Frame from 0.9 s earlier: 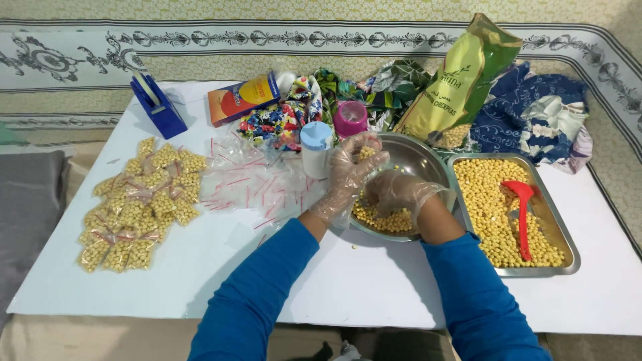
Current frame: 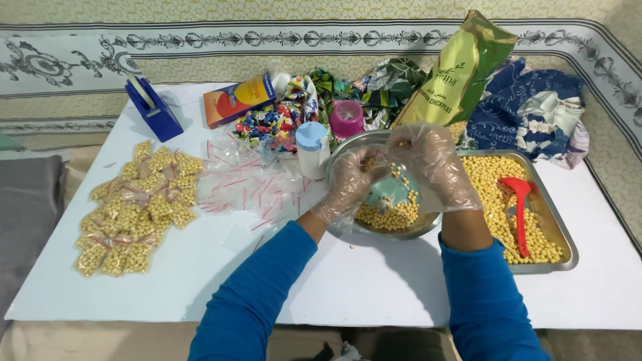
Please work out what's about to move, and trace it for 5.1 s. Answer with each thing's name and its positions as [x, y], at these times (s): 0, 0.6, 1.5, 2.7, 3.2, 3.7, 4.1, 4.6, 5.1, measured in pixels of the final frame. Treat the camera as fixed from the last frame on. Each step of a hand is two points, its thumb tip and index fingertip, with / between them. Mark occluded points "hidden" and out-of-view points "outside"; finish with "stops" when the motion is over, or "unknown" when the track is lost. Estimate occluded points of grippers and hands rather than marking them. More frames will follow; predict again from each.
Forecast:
small clear zip bag of chickpeas: [369, 164] [371, 165] [378, 170] [371, 166] [347, 154] [358, 155] [367, 166] stops
left hand: [391, 169]/[382, 148] [394, 171]/[379, 146] [397, 174]/[389, 155] [393, 166]/[380, 156] [366, 137]/[357, 137] [372, 147]/[368, 136] [386, 162]/[383, 154] [398, 171]/[386, 161] [390, 166]/[378, 161]
right hand: [387, 152]/[385, 143] [393, 147]/[382, 140] [389, 152]/[378, 145] [378, 152]/[371, 149] [371, 172]/[362, 161] [358, 180]/[355, 177] [388, 160]/[387, 153] [379, 154]/[375, 142] [383, 153]/[378, 145]

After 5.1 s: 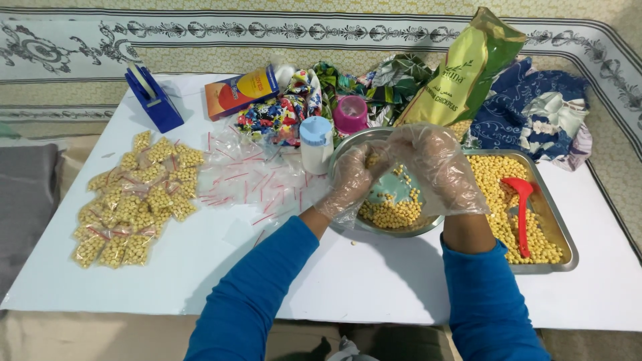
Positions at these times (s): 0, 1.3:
left hand: [395, 162]/[382, 156] [384, 144]/[387, 145]

